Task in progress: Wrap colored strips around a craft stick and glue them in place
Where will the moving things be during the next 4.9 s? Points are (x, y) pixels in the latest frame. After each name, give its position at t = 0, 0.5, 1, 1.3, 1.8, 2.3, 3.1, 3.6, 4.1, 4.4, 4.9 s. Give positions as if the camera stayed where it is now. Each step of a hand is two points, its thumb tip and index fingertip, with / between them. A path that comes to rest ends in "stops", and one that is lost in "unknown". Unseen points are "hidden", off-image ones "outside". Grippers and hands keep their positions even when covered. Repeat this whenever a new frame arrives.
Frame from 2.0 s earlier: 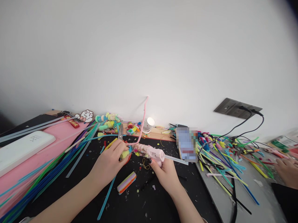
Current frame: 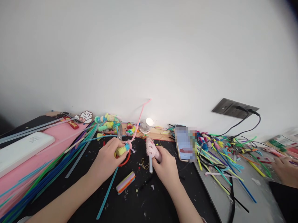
craft stick wrapped in colored pipe cleaners: (124, 149) (136, 166) (132, 160) (130, 156) (129, 156) (130, 154) (134, 153) (136, 153) (139, 158) stops
left hand: (124, 150)/(122, 151) (132, 164)/(132, 171) (131, 159)/(130, 163) (131, 156)/(129, 159) (130, 155)/(127, 158) (132, 157)/(126, 157) (138, 157)/(136, 153) (138, 153)/(135, 155) (139, 154)/(135, 159) (139, 155)/(136, 160) (140, 158)/(134, 162)
right hand: (155, 157)/(153, 150) (151, 157)/(148, 156) (151, 157)/(150, 166) (148, 162)/(149, 172) (144, 166)/(145, 174) (145, 163)/(144, 172) (148, 159)/(148, 168) (146, 161)/(145, 170) (145, 161)/(145, 174) (146, 160)/(144, 173) (143, 162)/(142, 174)

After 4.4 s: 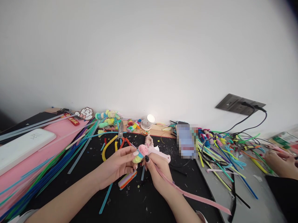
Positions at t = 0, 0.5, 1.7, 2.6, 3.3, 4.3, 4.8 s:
craft stick wrapped in colored pipe cleaners: (140, 155) (139, 154) (141, 177) (140, 163) (135, 149) (128, 145) (127, 142)
left hand: (140, 152)/(138, 157) (141, 155)/(136, 159) (139, 186)/(138, 180) (138, 165)/(145, 159) (136, 146)/(133, 143) (130, 140)/(128, 137) (127, 139)/(127, 133)
right hand: (147, 158)/(146, 170) (144, 160)/(144, 171) (147, 155)/(149, 167) (153, 153)/(153, 164) (148, 155)/(150, 160) (151, 152)/(152, 151) (159, 149)/(157, 155)

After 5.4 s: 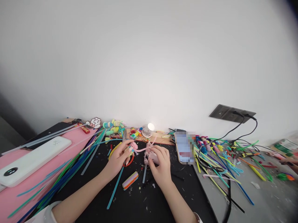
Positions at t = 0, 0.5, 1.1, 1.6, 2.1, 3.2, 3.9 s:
craft stick wrapped in colored pipe cleaners: (131, 149) (139, 158) (137, 158) (138, 159) (138, 159) (141, 162) (142, 162)
left hand: (133, 146)/(134, 142) (139, 155)/(142, 151) (137, 152)/(138, 151) (138, 152)/(138, 150) (138, 152)/(140, 147) (141, 159)/(143, 157) (141, 161)/(143, 158)
right hand: (152, 157)/(149, 150) (149, 157)/(145, 158) (148, 158)/(143, 157) (141, 166)/(142, 151) (141, 165)/(142, 153) (147, 163)/(147, 152) (146, 162)/(146, 153)

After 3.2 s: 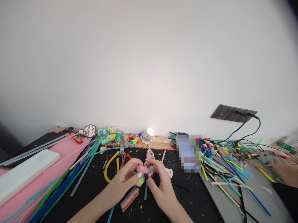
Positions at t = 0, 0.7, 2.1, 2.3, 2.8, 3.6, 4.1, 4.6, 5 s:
craft stick wrapped in colored pipe cleaners: (142, 175) (142, 176) (142, 176) (142, 175) (135, 166) (137, 168) (138, 168) (136, 163) (135, 164)
left hand: (142, 171)/(143, 168) (142, 173)/(143, 169) (142, 174)/(143, 171) (141, 171)/(142, 168) (136, 161)/(136, 157) (141, 173)/(140, 160) (140, 169)/(141, 159) (137, 165)/(137, 158) (135, 166)/(137, 161)
right hand: (149, 176)/(147, 163) (148, 175)/(147, 164) (149, 176)/(147, 165) (149, 176)/(147, 164) (157, 169)/(156, 162) (155, 167)/(151, 160) (154, 167)/(150, 163) (154, 168)/(150, 165) (155, 168)/(151, 167)

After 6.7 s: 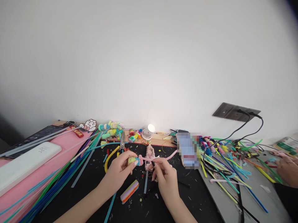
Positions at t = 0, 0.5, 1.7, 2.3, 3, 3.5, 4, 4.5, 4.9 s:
craft stick wrapped in colored pipe cleaners: (136, 161) (138, 167) (139, 174) (128, 152) (129, 152) (130, 153) (129, 152) (128, 151) (128, 150)
left hand: (137, 161)/(138, 161) (139, 167)/(142, 164) (140, 175)/(144, 176) (131, 152)/(130, 151) (131, 153)/(131, 150) (129, 156)/(132, 152) (128, 154)/(130, 150) (129, 151)/(129, 149) (128, 151)/(128, 147)
right hand: (155, 162)/(151, 164) (159, 160)/(156, 162) (161, 159)/(159, 162) (159, 169)/(157, 156) (154, 163)/(152, 162) (151, 166)/(150, 169) (151, 166)/(150, 170) (150, 166)/(151, 173) (154, 165)/(152, 161)

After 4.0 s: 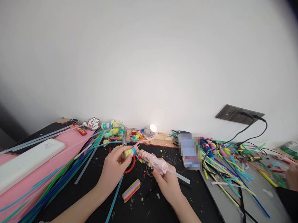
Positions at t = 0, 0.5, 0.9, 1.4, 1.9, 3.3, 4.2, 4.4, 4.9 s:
craft stick wrapped in colored pipe cleaners: (132, 152) (131, 151) (130, 149) (137, 157) (136, 156) (141, 159) stops
left hand: (131, 153)/(133, 149) (132, 151)/(132, 148) (131, 150)/(130, 147) (134, 158)/(138, 155) (134, 157)/(137, 154) (138, 155)/(140, 152) (138, 156)/(140, 157) (137, 156)/(137, 158) (140, 160)/(135, 161)
right hand: (153, 166)/(152, 170) (152, 166)/(153, 173) (156, 165)/(154, 161) (163, 162)/(165, 147) (157, 165)/(150, 163) (153, 167)/(146, 166) (154, 166)/(148, 168) stops

